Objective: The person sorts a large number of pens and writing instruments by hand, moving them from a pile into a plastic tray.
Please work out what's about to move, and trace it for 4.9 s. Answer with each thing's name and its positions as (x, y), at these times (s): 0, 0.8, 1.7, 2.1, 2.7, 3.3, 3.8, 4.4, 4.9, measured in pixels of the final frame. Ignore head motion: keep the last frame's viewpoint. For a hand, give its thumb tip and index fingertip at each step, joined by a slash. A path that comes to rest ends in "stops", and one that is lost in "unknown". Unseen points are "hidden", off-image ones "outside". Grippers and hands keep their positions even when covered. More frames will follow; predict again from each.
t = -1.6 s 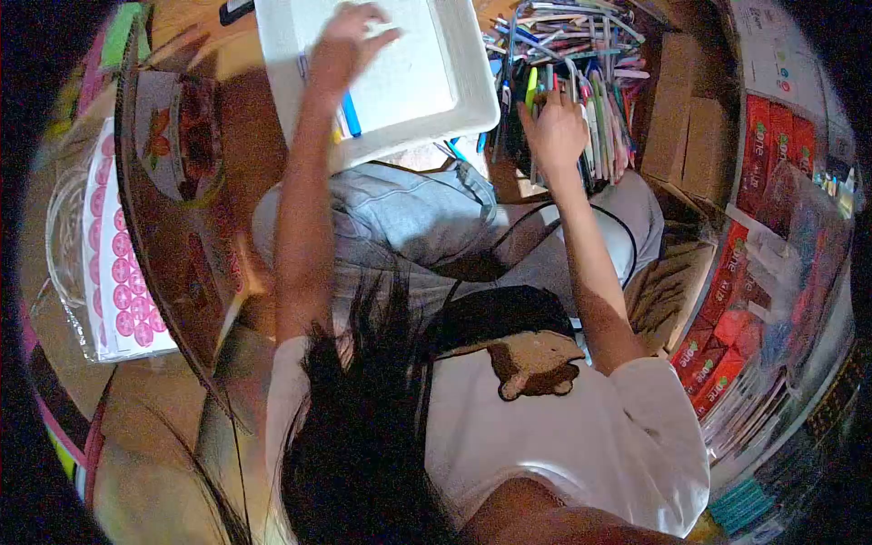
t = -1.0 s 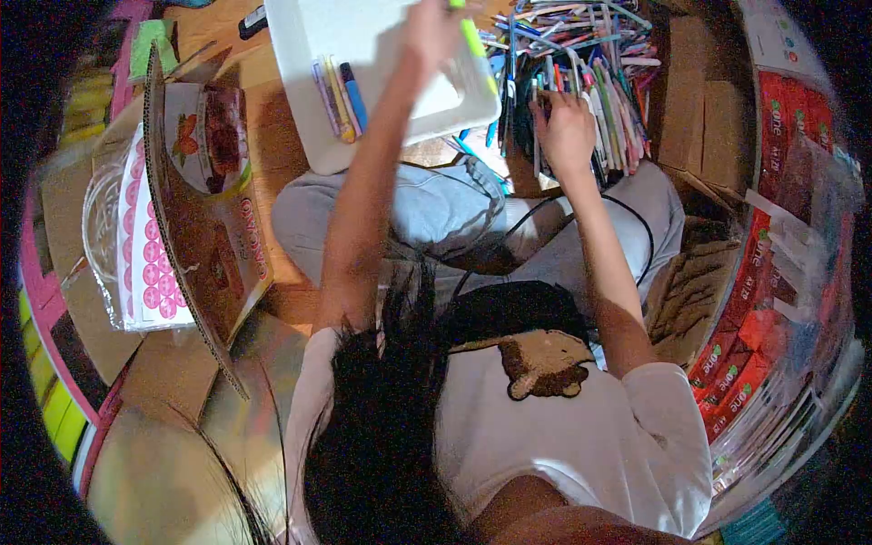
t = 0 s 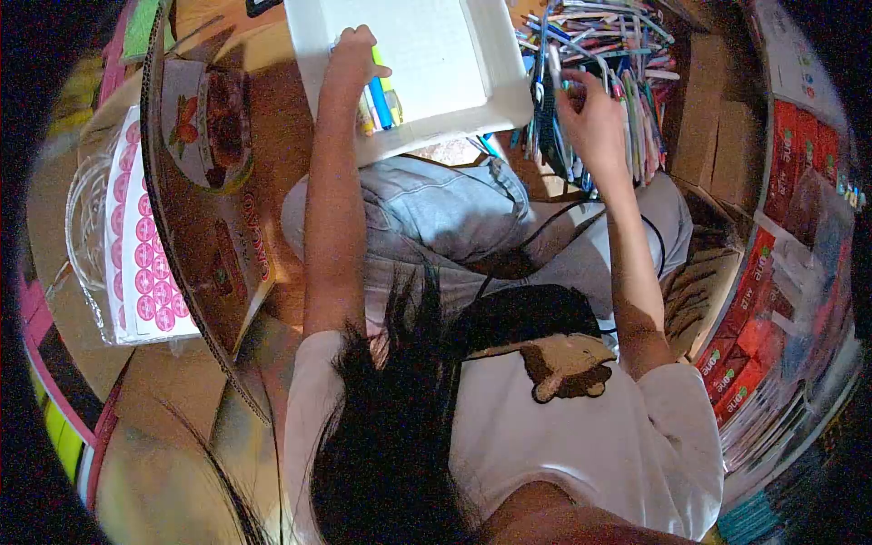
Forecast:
slim white pen: (556, 74) (401, 87) (394, 89) stops
clear pen with pale green tip: hidden hidden hidden (624, 148) (424, 65) (399, 85) stops
thick white pen: hidden (609, 120) (609, 120) (609, 120) (609, 120) (609, 120) (609, 120) (602, 102) (584, 63)
left hand: (385, 73)/(371, 42) (376, 74)/(367, 43) (386, 61)/(376, 29) stops
right hand: (555, 96)/(563, 79) (391, 75)/(398, 63) (548, 118)/(556, 104) (603, 156)/(618, 157) (421, 55)/(431, 48) (489, 77)/(496, 66) (613, 129)/(630, 124) (612, 129)/(612, 105) (615, 46)/(627, 27)

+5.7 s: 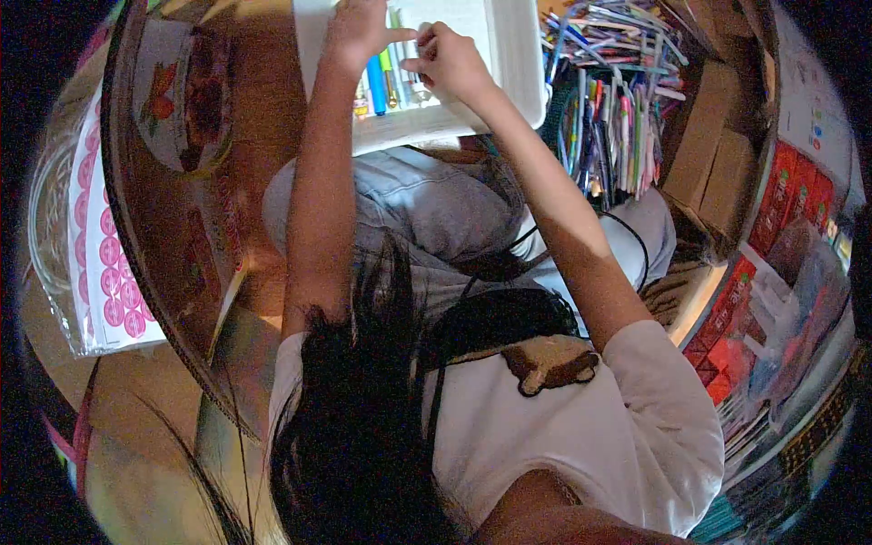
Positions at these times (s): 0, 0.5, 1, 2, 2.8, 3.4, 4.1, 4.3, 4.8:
thick white pen: (414, 68) (429, 86) stops
black and clear pen: hidden (607, 153) (583, 106) (449, 77) stops
dark blue pen: hidden hidden hidden (612, 120) (478, 66) (466, 66) (476, 72) stops
gray capped pen: hidden hidden hidden hidden hidden hidden (607, 130) (617, 105) (443, 58)
left hand: (403, 34)/(383, 0) (410, 39)/outside (409, 39)/(390, 0) (428, 36)/(414, 5) (431, 32)/(411, 7) (422, 44)/outside (421, 45)/outside (422, 35)/outside (422, 26)/(406, 0)
right hand: (403, 63)/(425, 47) (596, 134)/(611, 133) (579, 77)/(578, 72) (577, 106)/(588, 106) (472, 66)/(479, 62) (458, 70)/(472, 55) (591, 141)/(603, 140) (593, 126)/(599, 124) (439, 61)/(450, 61)

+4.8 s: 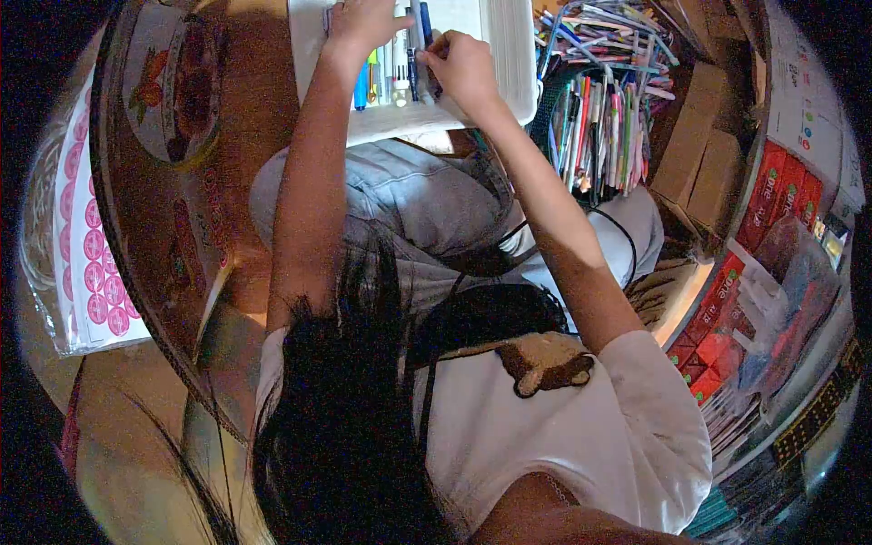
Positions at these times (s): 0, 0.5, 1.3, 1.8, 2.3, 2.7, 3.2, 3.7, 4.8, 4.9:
gray capped pen: (421, 49) (424, 75) stops
teal pen: hidden hidden (571, 134) (579, 58) (457, 28) (448, 33) (452, 48) (454, 77) stops
translucent white pen: hidden hidden hidden hidden hidden hidden hidden (617, 121) (627, 103) (599, 86)
left hand: (404, 21)/outside (418, 30)/outside (416, 20)/outside (430, 5)/outside (433, 32)/(432, 14) (431, 35)/(421, 4) (444, 37)/(441, 5) (442, 45)/(446, 28) (451, 26)/(451, 13) (449, 24)/(449, 12)
right hand: (421, 56)/(432, 55) (471, 62)/(488, 62) (563, 142)/(581, 142) (559, 91)/(561, 91) (446, 55)/(462, 55) (437, 57)/(451, 55) (455, 75)/(459, 69) (585, 125)/(595, 125) (593, 104)/(592, 108) (573, 79)/(565, 81)

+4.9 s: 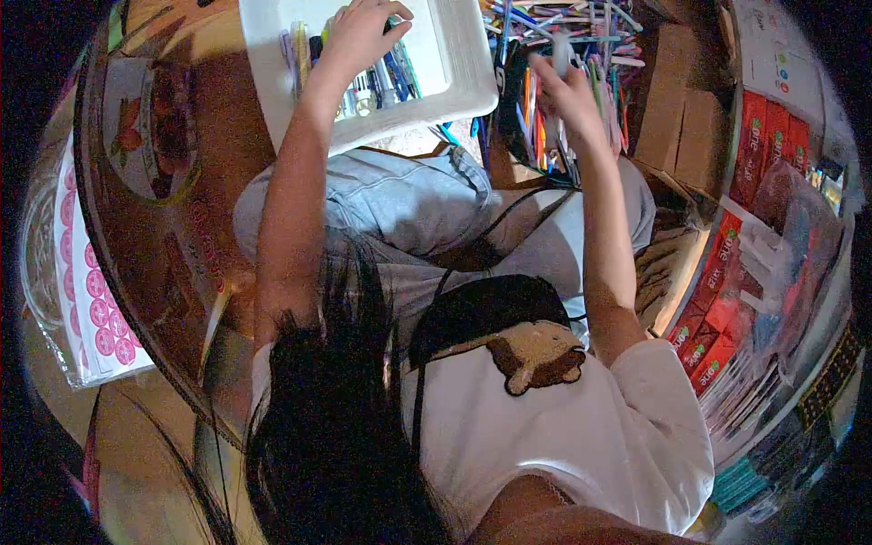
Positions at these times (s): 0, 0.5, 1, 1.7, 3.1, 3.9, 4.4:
translucent white pen: (560, 61) (418, 41) (411, 59) stops
black pen: hidden hidden (550, 126) (567, 113) (427, 56) stops
orange pen: hidden hidden (538, 124) (538, 124) (536, 87) (547, 88) (468, 50)
left hand: (406, 26)/(404, 15) (404, 25)/outside (429, 41)/(430, 16) (421, 51)/outside (417, 48)/(423, 21) (414, 49)/(421, 22) (407, 39)/(415, 3)
right hand: (533, 59)/(528, 64) (414, 39)/(418, 25) (561, 125)/(563, 113) (550, 111)/(558, 102) (528, 102)/(550, 96) (537, 101)/(548, 100) (463, 23)/(473, 25)

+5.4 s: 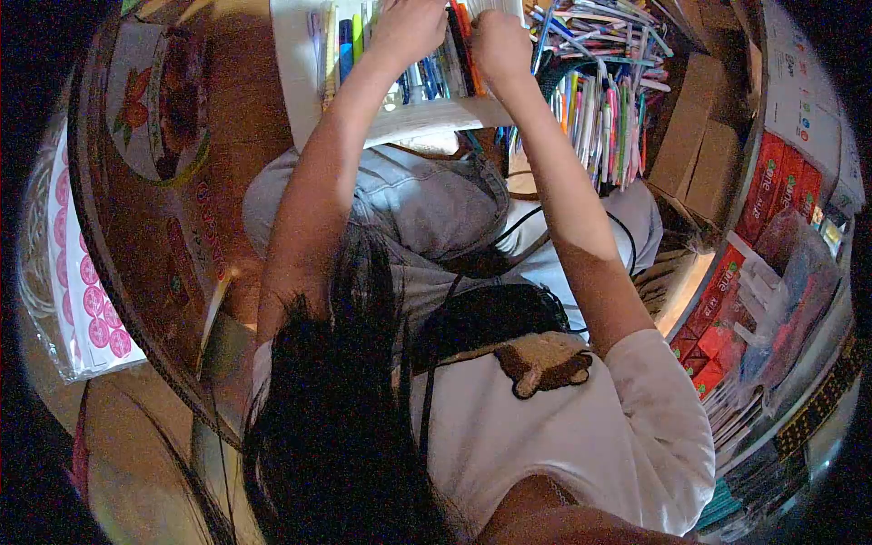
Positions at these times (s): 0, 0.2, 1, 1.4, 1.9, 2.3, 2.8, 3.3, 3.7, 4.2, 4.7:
white plastic tray: (402, 44) (402, 43) (394, 28) (404, 22) stops
orange pen: (470, 49) (470, 49) (470, 49) (468, 38) (468, 22) (474, 40) stops
clear white pen: hidden hidden hidden hidden hidden (589, 116) (583, 118) outside outside outside outside
left hand: (439, 12)/outside (441, 8)/outside outside outside outside outside outside outside outside stops
right hand: (482, 34)/(483, 33) (481, 35)/(484, 34) outside (446, 33)/(465, 13) (463, 42)/(477, 36) (578, 128)/(596, 132) (576, 137)/(589, 135) outside outside outside outside

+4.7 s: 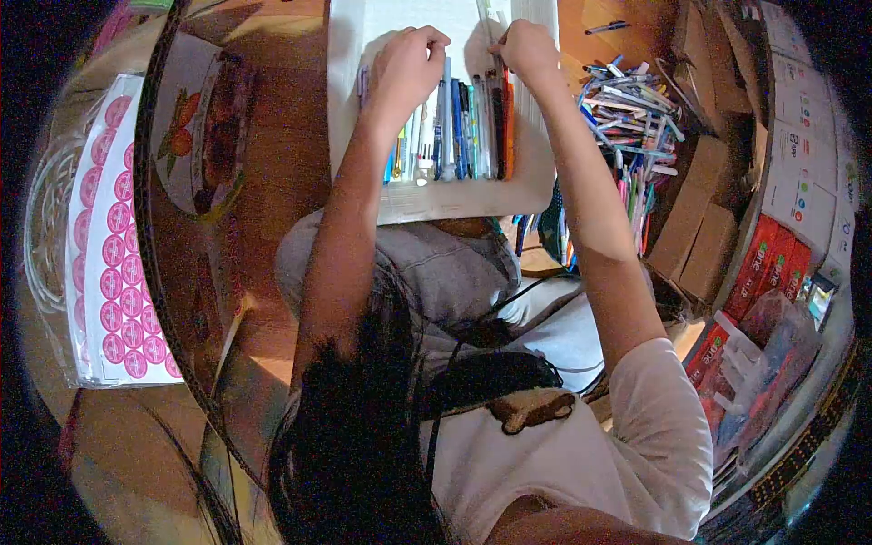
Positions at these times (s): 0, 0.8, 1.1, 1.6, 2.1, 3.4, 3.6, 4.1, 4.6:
white plastic tray: (443, 98) (443, 98) (443, 98) (443, 98) (443, 98) (457, 69) (458, 75) (453, 74) (478, 79)
clear white pen: (493, 30) (506, 46) (506, 46) (506, 46) (506, 46) (496, 24) (493, 25) (490, 26) (486, 95)
left hand: (440, 43)/(442, 38) (628, 223)/(639, 219) (642, 233)/(660, 236) (635, 231)/(642, 230) (629, 232)/(634, 224) (515, 23)/(486, 25) (515, 23)/(486, 23) (507, 20)/(486, 16) (517, 77)/(488, 84)
right hand: (489, 42)/(511, 42) (556, 264)/(551, 255) (574, 269)/(572, 255) (581, 278)/(566, 265) (562, 271)/(559, 260) (537, 166)/(559, 149) (541, 165)/(560, 148) (536, 166)/(551, 151) (567, 161)/(573, 141)

